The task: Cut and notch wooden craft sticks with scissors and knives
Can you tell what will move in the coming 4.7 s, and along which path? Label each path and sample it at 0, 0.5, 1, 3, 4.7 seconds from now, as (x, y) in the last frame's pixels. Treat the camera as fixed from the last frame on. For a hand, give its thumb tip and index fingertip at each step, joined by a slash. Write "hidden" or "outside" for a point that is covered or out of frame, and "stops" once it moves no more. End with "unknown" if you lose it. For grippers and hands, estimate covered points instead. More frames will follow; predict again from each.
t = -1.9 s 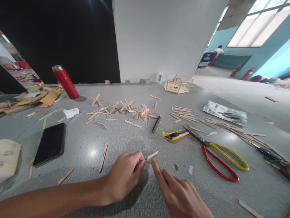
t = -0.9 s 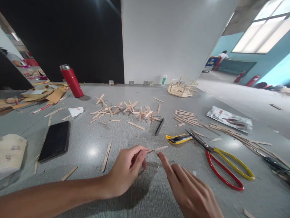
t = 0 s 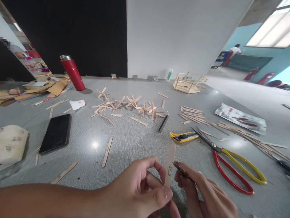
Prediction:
notched wooden craft stick: (169, 170) (170, 172) (170, 167) (178, 173) hidden
slim yellow craft knife: (187, 176) (184, 180) (181, 180) (189, 188) hidden
left hand: (178, 186)/(164, 186) (182, 190)/(170, 189) (175, 172)/(167, 195) (166, 174)/(171, 174) (156, 175)/(170, 179)
right hand: (187, 175)/(175, 165) (187, 180)/(173, 174) (185, 183)/(172, 173) (184, 184)/(173, 175) unknown

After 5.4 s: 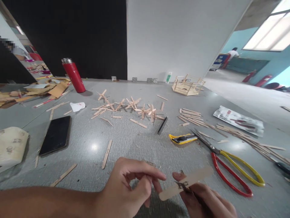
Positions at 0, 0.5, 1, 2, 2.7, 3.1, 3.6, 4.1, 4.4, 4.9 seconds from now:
notched wooden craft stick: hidden (190, 173) (181, 168) (169, 161) (178, 150) (165, 160) (169, 167) (172, 178) (171, 176) (178, 190)
slim yellow craft knife: hidden (194, 190) (187, 187) (179, 181) (186, 170) (178, 176) (185, 181) (186, 190) (182, 191) (188, 197)
left hand: (161, 179)/(169, 183) (157, 214)/(175, 178) (154, 211)/(175, 197) (153, 213)/(168, 178) (151, 160)/(157, 160) (155, 157)/(159, 170) (166, 167)/(161, 181) (168, 175)/(160, 189) (167, 176)/(160, 188) (167, 180)/(162, 195)

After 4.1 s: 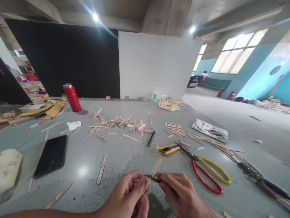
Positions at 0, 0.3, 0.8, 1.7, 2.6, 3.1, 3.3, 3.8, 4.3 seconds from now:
notched wooden craft stick: (152, 175) (151, 173) (156, 182) (143, 186) (119, 154) (112, 144) stops
slim yellow craft knife: (159, 180) (157, 179) (162, 184) (162, 189) (180, 157) stops
left hand: (150, 174)/(147, 190) (148, 174)/(147, 190) (149, 177)/(149, 196) (149, 164)/(141, 171) (128, 143)/(127, 137) (138, 165)/(137, 169) (153, 214)/(150, 208) outside/(153, 205) (148, 216)/(149, 214)
right hand: (162, 181)/(155, 183) (161, 182)/(153, 176) (167, 182)/(159, 183) (154, 186)/(151, 189) (183, 129)/(185, 131) (172, 151)/(172, 156) (156, 190)/(157, 200) (147, 160)/(147, 167) (123, 190)/(117, 188)

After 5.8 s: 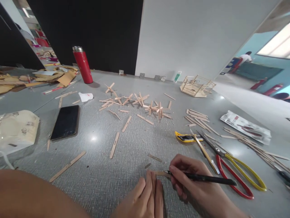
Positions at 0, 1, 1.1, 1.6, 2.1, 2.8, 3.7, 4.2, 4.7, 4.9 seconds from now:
plain wooden craft stick: (158, 173) (161, 170) (160, 170) (159, 170) (157, 170) (157, 170) (164, 166) (161, 165) (160, 175) (160, 175)
black pen: (202, 177) (214, 183) (213, 185) (196, 177) (197, 177) (200, 174) (214, 174) (213, 178) (203, 186) (200, 184)
left hand: (161, 197)/(159, 183) (173, 206)/(164, 181) (166, 200)/(162, 185) outside/(163, 181) outside/(161, 182) (165, 197)/(162, 178) (153, 172)/(157, 171) (161, 191)/(163, 175) (159, 197)/(161, 185) (159, 198)/(162, 186)
right hand: (165, 171)/(172, 178) (169, 170)/(179, 179) (167, 170)/(178, 179) (161, 166)/(175, 182) (161, 165)/(173, 182) (164, 160)/(176, 180) (177, 154)/(182, 171) (170, 160)/(181, 170) (164, 168)/(179, 186) (162, 170)/(176, 187)

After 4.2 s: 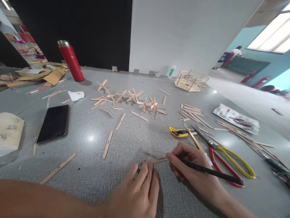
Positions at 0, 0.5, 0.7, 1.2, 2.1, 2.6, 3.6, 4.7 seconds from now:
plain wooden craft stick: (155, 161) (154, 171) (154, 171) (153, 172) (153, 172) (153, 171) (153, 171) (155, 170)
black pen: (205, 170) (196, 179) (193, 177) (191, 175) (193, 175) (193, 174) (192, 169) (194, 174)
left hand: (155, 187)/(157, 171) (153, 193)/(156, 181) (153, 194)/(156, 182) (154, 195)/(156, 181) (156, 196)/(157, 184) (156, 197)/(157, 184) (158, 198)/(158, 184) (165, 209)/(158, 181)
right hand: (164, 156)/(175, 164) (158, 164)/(173, 181) (156, 166)/(171, 181) (157, 163)/(171, 180) (158, 162)/(173, 179) (157, 163)/(173, 179) (159, 162)/(175, 178) (157, 166)/(171, 179)

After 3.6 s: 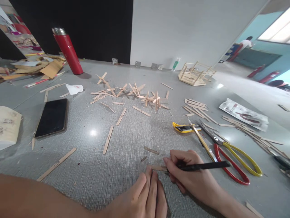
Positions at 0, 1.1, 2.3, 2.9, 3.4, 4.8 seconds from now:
left hand: (161, 195)/(160, 181) (168, 206)/(160, 178) (169, 206)/(162, 177) (169, 206)/(162, 178) stops

